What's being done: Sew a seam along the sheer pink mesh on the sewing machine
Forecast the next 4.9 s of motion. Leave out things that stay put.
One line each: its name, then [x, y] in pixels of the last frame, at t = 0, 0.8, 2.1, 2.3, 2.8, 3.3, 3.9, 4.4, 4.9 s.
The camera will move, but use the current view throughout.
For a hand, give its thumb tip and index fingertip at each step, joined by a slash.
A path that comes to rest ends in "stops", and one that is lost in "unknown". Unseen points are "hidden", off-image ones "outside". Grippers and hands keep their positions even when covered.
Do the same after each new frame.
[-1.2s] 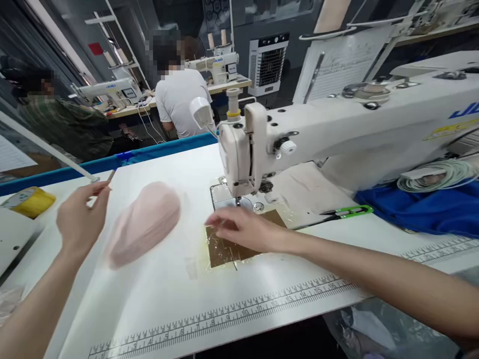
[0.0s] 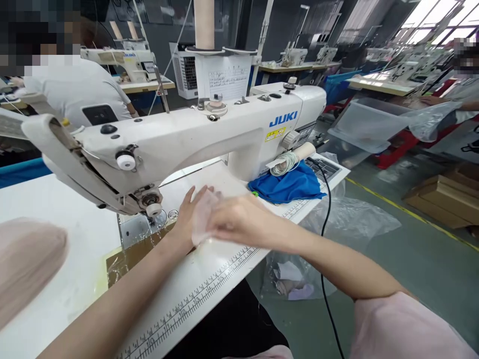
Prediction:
sheer pink mesh piece: [205, 216] outside [132, 329] [141, 315] [145, 289] [146, 286] [138, 288] [141, 296] [153, 277]
left hand: [222, 209]/[220, 194] [194, 304]/[188, 326] [153, 274]/[145, 287] [154, 262]/[145, 276] [141, 252]/[148, 252] [140, 254]/[147, 254] [139, 257]/[146, 248] [147, 259]/[144, 277] [143, 258]/[152, 249]
right hand: [210, 227]/[211, 231] [146, 296]/[203, 284] [149, 273]/[155, 272] [158, 264]/[161, 263] [153, 246]/[153, 246] [153, 249]/[149, 247] [149, 251]/[152, 253] [150, 252]/[157, 257] [158, 232]/[163, 239]

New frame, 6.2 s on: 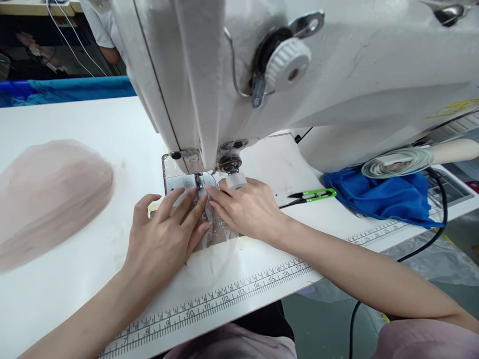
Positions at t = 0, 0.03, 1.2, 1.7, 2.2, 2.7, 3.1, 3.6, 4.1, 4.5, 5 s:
sheer pink mesh piece: [215, 242] [215, 242] [209, 237] [207, 217] [203, 200] [208, 215] [206, 213] [206, 204] [205, 207] [204, 207] [199, 204]
left hand: [202, 219]/[206, 194] [202, 218]/[206, 194] [199, 274]/[201, 253] [186, 221]/[196, 224] unknown
right hand: [215, 198]/[214, 194] [215, 198]/[214, 194] [233, 237]/[232, 237] [226, 222]/[219, 219] [227, 192]/[219, 198] [221, 222]/[221, 229] [223, 218]/[221, 227] [220, 201]/[213, 208] [219, 206]/[215, 213] [219, 206]/[216, 213] [214, 198]/[212, 205]

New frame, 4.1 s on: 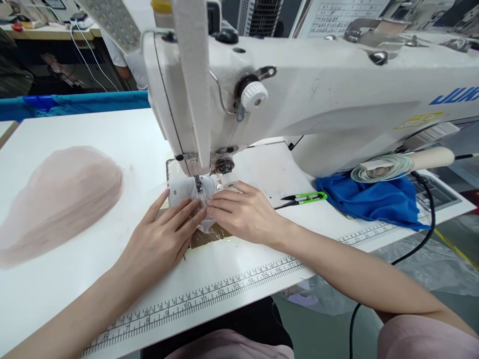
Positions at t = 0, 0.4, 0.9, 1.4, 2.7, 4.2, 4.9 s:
sheer pink mesh piece: [204, 206] [203, 206] [199, 204] [204, 206] [202, 198] [196, 192] [199, 212]
left hand: [190, 225]/[205, 208] [192, 224]/[204, 206] [194, 208]/[205, 204] [195, 226]/[207, 210] [189, 213]/[202, 202] [198, 215]/[191, 187] [188, 208]/[198, 197]
right hand: [216, 205]/[213, 212] [216, 205]/[213, 212] [212, 198]/[211, 205] [214, 209]/[215, 216] [217, 198]/[208, 203] [217, 191]/[209, 196] [215, 208]/[205, 210]

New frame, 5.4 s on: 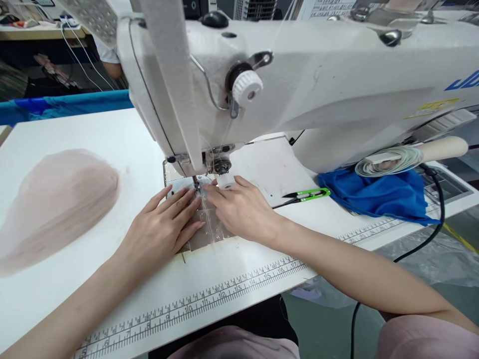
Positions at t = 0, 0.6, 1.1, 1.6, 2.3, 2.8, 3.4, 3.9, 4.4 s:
sheer pink mesh piece: [207, 211] [207, 211] [207, 212] [201, 211] [203, 209] [201, 210] [201, 209] [193, 198] [198, 205]
left hand: [200, 223]/[201, 198] [203, 223]/[202, 198] [202, 223]/[201, 196] [191, 227]/[199, 215] [192, 228]/[202, 210] [192, 227]/[202, 210] [192, 221]/[200, 202] [186, 193]/[193, 190] [195, 217]/[204, 209]
right hand: [219, 199]/[208, 196] [218, 198]/[207, 194] [219, 198]/[208, 196] [202, 251]/[205, 214] [213, 217]/[214, 225] [215, 217]/[213, 223] [214, 210]/[211, 215] [203, 192]/[205, 197] [210, 213]/[210, 219]

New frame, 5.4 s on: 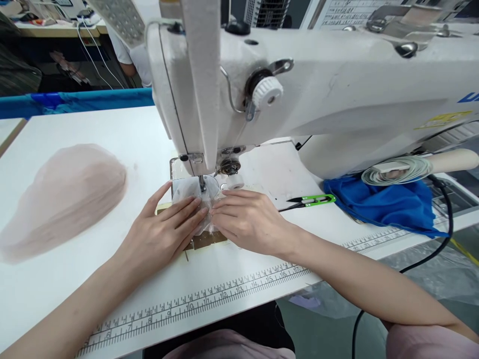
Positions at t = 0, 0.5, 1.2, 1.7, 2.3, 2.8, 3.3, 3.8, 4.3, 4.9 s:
sheer pink mesh piece: [207, 203] [205, 200] [202, 193] [203, 193] [203, 191] [201, 188] [201, 187] [201, 188] [200, 188] [192, 222]
left hand: [195, 226]/[208, 210] [193, 221]/[208, 206] [196, 222]/[206, 203] [197, 223]/[203, 202] [198, 222]/[205, 201] [199, 217]/[202, 197] [199, 217]/[201, 194] [199, 211]/[199, 188] [189, 201]/[188, 179] [188, 229]/[200, 216]
right hand: [221, 214]/[217, 224] [217, 205]/[211, 212] [217, 205]/[208, 206] [222, 201]/[211, 204] [220, 204]/[209, 207] [221, 198]/[208, 199] [222, 198]/[206, 197] [222, 195]/[208, 194] [230, 192]/[215, 195] [235, 187]/[219, 188]

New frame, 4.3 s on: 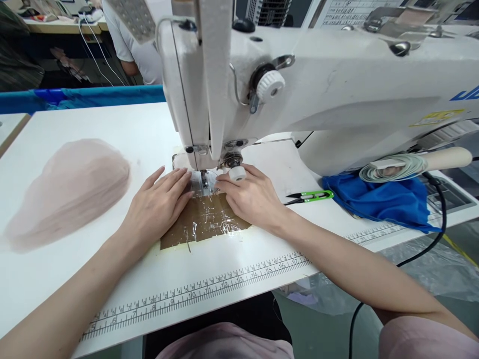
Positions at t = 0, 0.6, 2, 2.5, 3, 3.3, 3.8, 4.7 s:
sheer pink mesh piece: [202, 182] [195, 213] [194, 225] [195, 226] [194, 226] [194, 225] [195, 226] [194, 230]
left hand: [191, 194]/[191, 173] [191, 219]/[203, 208] [201, 221]/[188, 219] [201, 215]/[204, 210] [194, 211]/[197, 209] [195, 211]/[194, 210] [198, 213]/[193, 215] [205, 218]/[199, 224]
right hand: [232, 186]/[217, 189] [237, 181]/[220, 182] [207, 219]/[207, 209] [208, 215]/[208, 208] [208, 214]/[204, 212] [208, 212]/[205, 209] [207, 212]/[201, 214] [210, 211]/[211, 222]

